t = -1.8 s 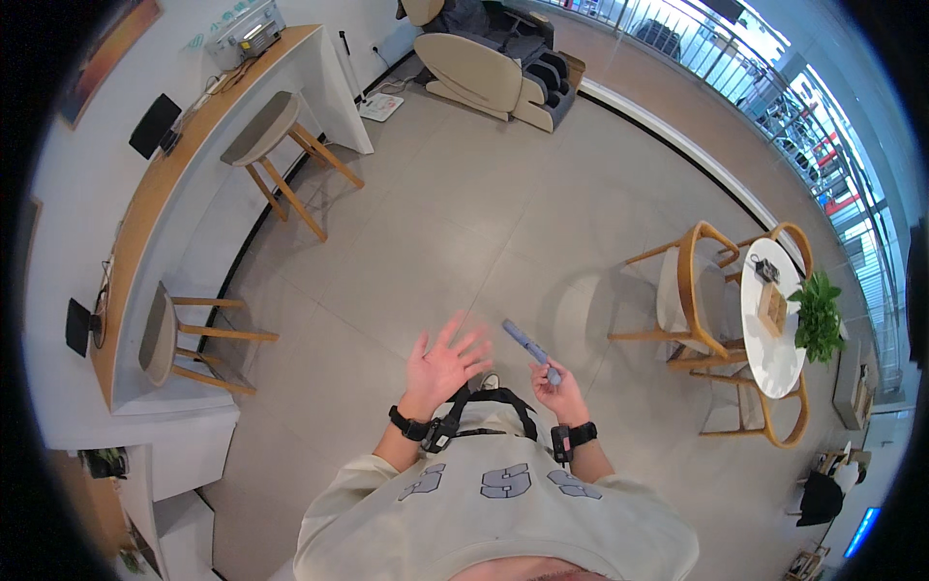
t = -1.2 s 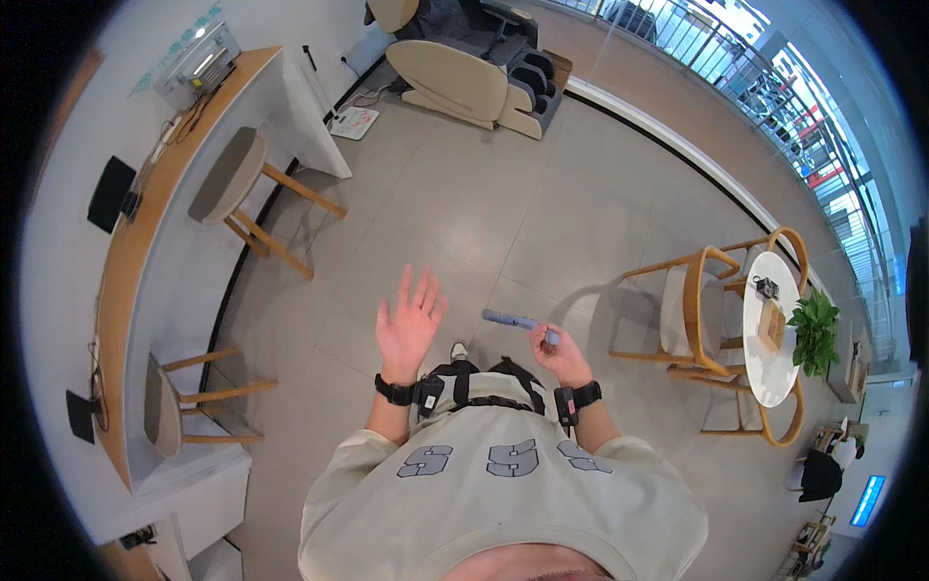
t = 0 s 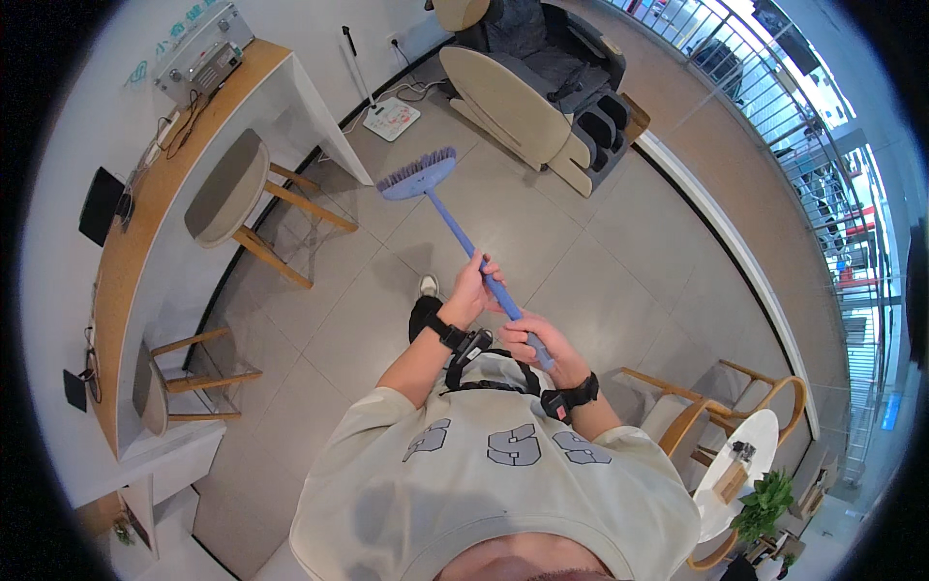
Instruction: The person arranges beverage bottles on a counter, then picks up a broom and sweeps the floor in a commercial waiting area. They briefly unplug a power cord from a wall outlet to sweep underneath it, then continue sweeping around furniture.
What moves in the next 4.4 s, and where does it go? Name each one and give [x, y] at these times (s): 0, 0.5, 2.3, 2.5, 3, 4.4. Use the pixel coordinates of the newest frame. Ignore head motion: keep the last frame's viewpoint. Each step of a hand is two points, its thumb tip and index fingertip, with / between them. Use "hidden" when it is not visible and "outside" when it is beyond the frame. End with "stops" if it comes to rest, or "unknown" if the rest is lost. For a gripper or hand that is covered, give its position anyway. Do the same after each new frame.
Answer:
blue broom: [459, 235] [450, 173] [369, 76] [363, 85] [363, 107] [371, 110]
left hand: [477, 249]/[489, 257] [475, 192]/[480, 200] [392, 88]/[396, 93] [383, 95]/[387, 99] [375, 114]/[380, 116] [384, 112]/[388, 113]
right hand: [513, 324]/[509, 318] [496, 214]/[484, 213] [386, 70]/[389, 75] [381, 75]/[382, 81] [379, 99]/[378, 103] [388, 102]/[391, 108]

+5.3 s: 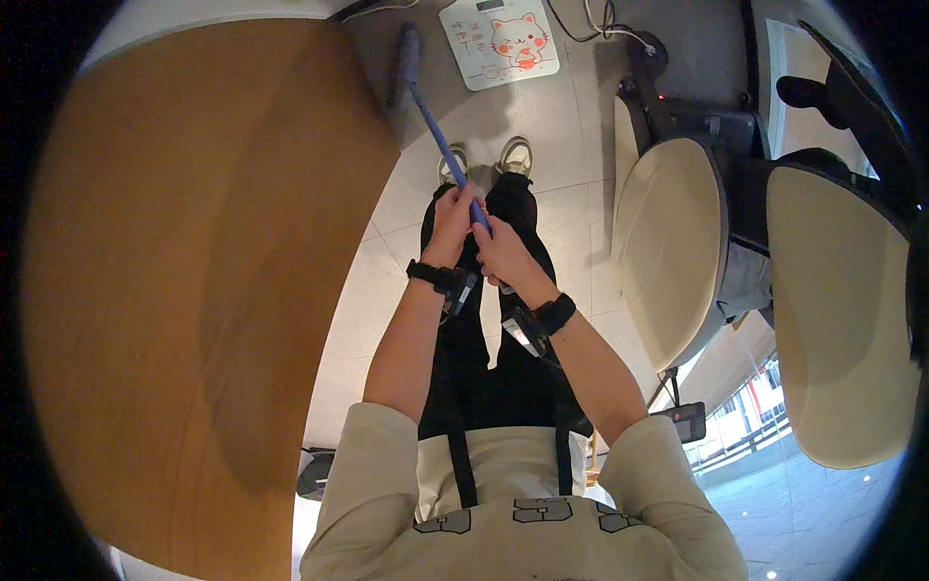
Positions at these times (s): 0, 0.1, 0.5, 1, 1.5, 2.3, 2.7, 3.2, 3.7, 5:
blue broom: [441, 142] [446, 142] [481, 217] [454, 240] [444, 273] [485, 280] [517, 251] [530, 278] [529, 322] [544, 319]
left hand: [474, 184]/[480, 193] [478, 188]/[483, 198] [506, 275]/[503, 282] [469, 297]/[468, 302] [455, 318]/[454, 321] [482, 320]/[473, 319] [507, 293]/[499, 288] [502, 332]/[497, 325] [499, 383]/[492, 371] [509, 371]/[500, 363]
right hand: [477, 226]/[477, 239] [480, 228]/[477, 240] [505, 314]/[501, 318] [459, 354]/[463, 343] [449, 393]/[462, 371] [471, 382]/[465, 378] [501, 337]/[490, 339] [504, 346]/[492, 351] [496, 397]/[487, 395] [508, 387]/[499, 386]

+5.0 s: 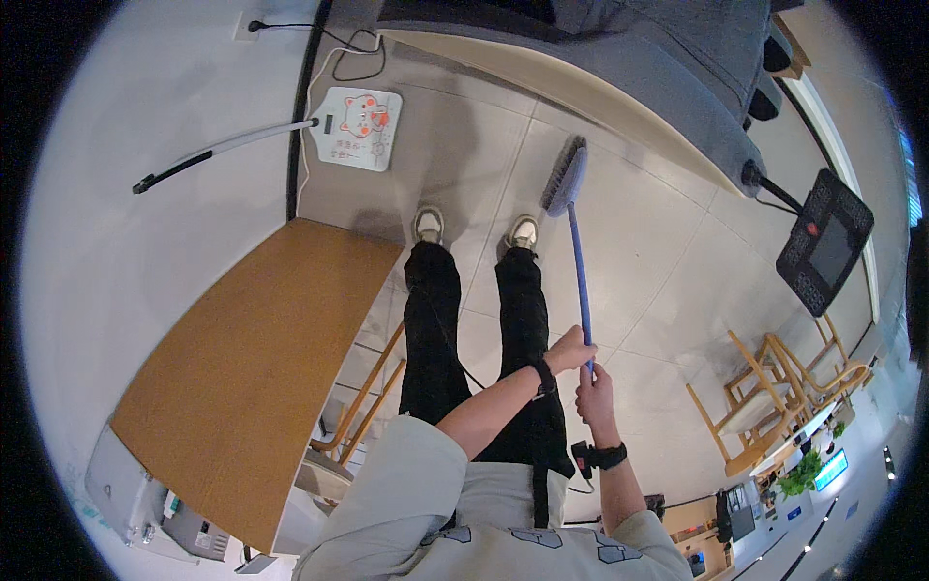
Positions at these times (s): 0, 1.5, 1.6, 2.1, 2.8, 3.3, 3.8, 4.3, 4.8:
blue broom: [579, 266] [503, 229] [514, 242] [599, 314] [601, 275] [538, 230] [518, 234] [521, 236] [583, 255]
left hand: [593, 345]/[581, 343] [509, 302]/[504, 312] [514, 313]/[510, 322] [582, 364]/[575, 372] [591, 331]/[579, 344] [553, 288]/[543, 307] [553, 291]/[544, 310] [558, 291]/[549, 310] [577, 299]/[573, 310]
right hand: [583, 365]/[579, 370] [504, 320]/[494, 329] [511, 332]/[501, 339] [584, 381]/[572, 386] [595, 362]/[585, 366] [552, 317]/[547, 327] [549, 317]/[547, 326] [555, 319]/[554, 326] [605, 332]/[601, 334]

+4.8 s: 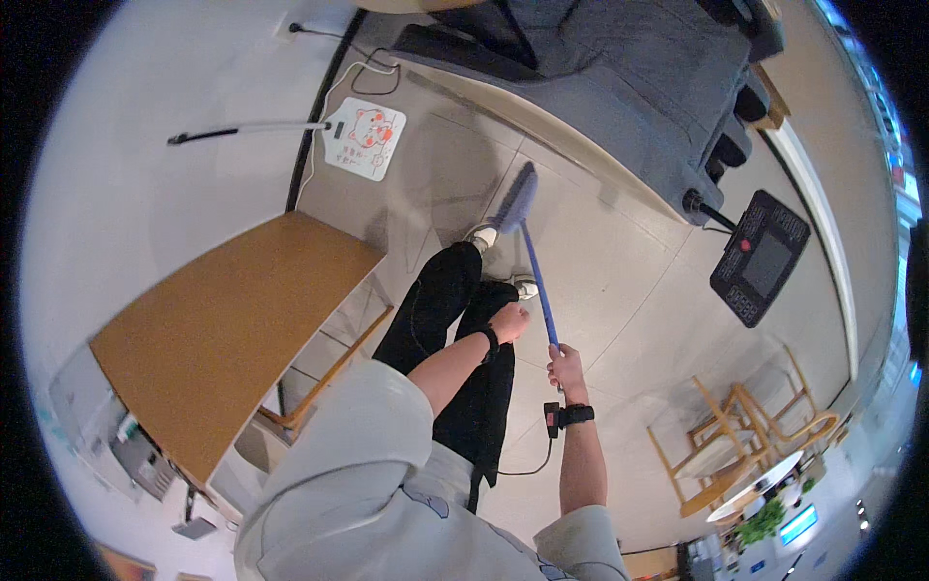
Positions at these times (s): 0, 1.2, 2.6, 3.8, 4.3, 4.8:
blue broom: [537, 275] [556, 327] [535, 314] [535, 319] [527, 320] [532, 332]
left hand: [527, 313]/[523, 323] [417, 300]/[418, 300] [418, 283]/[420, 284] [413, 278]/[412, 281] stops
right hand: [551, 346]/[548, 349] [589, 385]/[592, 395] [570, 394]/[579, 397] [548, 402]/[551, 398] [540, 402]/[548, 404] [539, 404]/[544, 406]

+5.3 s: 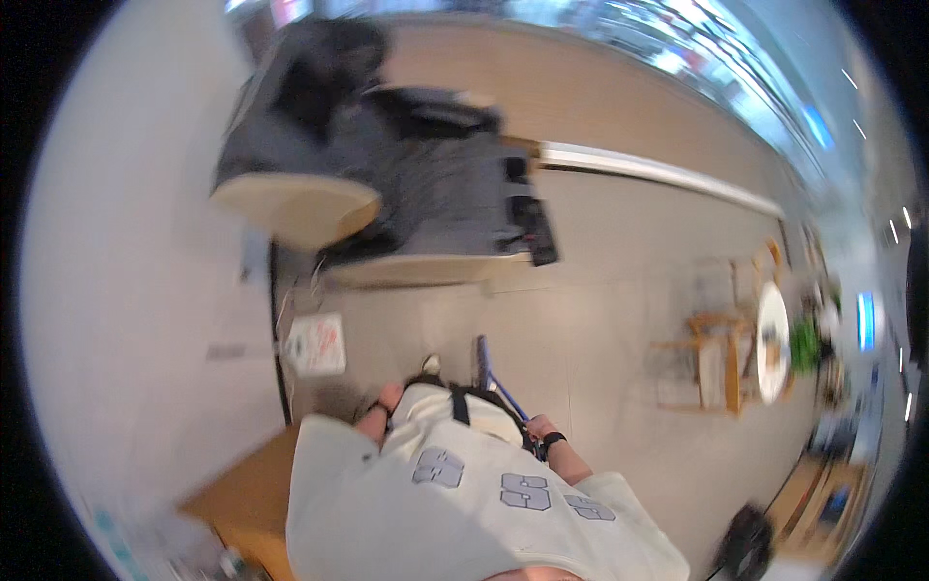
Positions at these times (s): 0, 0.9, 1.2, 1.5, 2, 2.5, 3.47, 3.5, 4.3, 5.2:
blue broom: [502, 389] [554, 390] [565, 391] [552, 387] [475, 376] [378, 378] [302, 376] [301, 377] [287, 370] [290, 389]
left hand: [407, 389]/[402, 392] [543, 398]/[535, 403] [549, 405]/[543, 410] [540, 405]/[537, 412] [483, 390]/[485, 396] [397, 380]/[395, 373] [311, 381]/[310, 380] [310, 382]/[309, 381] [262, 399]/[266, 400] [275, 411]/[281, 411]
right hand: [523, 425]/[528, 436] [550, 425]/[547, 431] [564, 434]/[558, 437] [553, 433]/[546, 429] [495, 415]/[492, 418] [400, 406]/[397, 407] [286, 327]/[293, 333] [284, 324]/[291, 330] [272, 298]/[274, 294] [249, 274]/[253, 266]

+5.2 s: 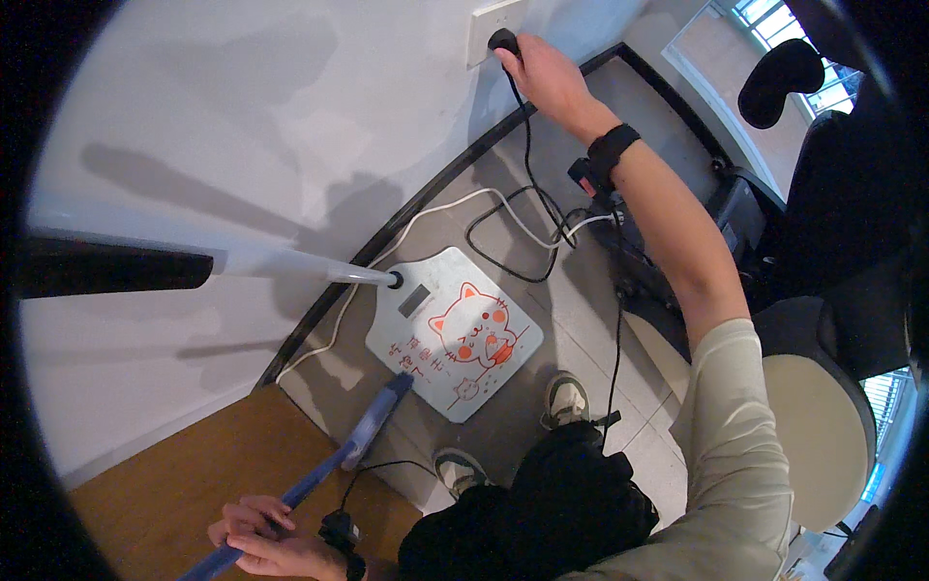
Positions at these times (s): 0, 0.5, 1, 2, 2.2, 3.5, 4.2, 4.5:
blue broom: [319, 474] [318, 464] [318, 462] [350, 445] [348, 447] [361, 443] [348, 451] [351, 445]
black power plug with cord: [504, 42] [501, 43] [498, 42] [439, 194] [392, 257] stops
white power plug with cord: [617, 216] [617, 216] [617, 216] [617, 216] [617, 216] [570, 130] [538, 41] [522, 51]
left hand: [224, 530]/[247, 524] [228, 528]/[256, 525] [231, 524]/[257, 520] [224, 503]/[248, 505] [224, 507]/[249, 506] [236, 521]/[264, 504] [252, 521]/[278, 521] [253, 523]/[281, 522]
right hand: [499, 53]/[521, 54] [502, 52]/[522, 54] [503, 52]/[520, 50] [494, 202]/[492, 201] [554, 191]/[559, 194] [563, 145]/[581, 130] [552, 41]/[536, 36] [537, 46]/[514, 49]

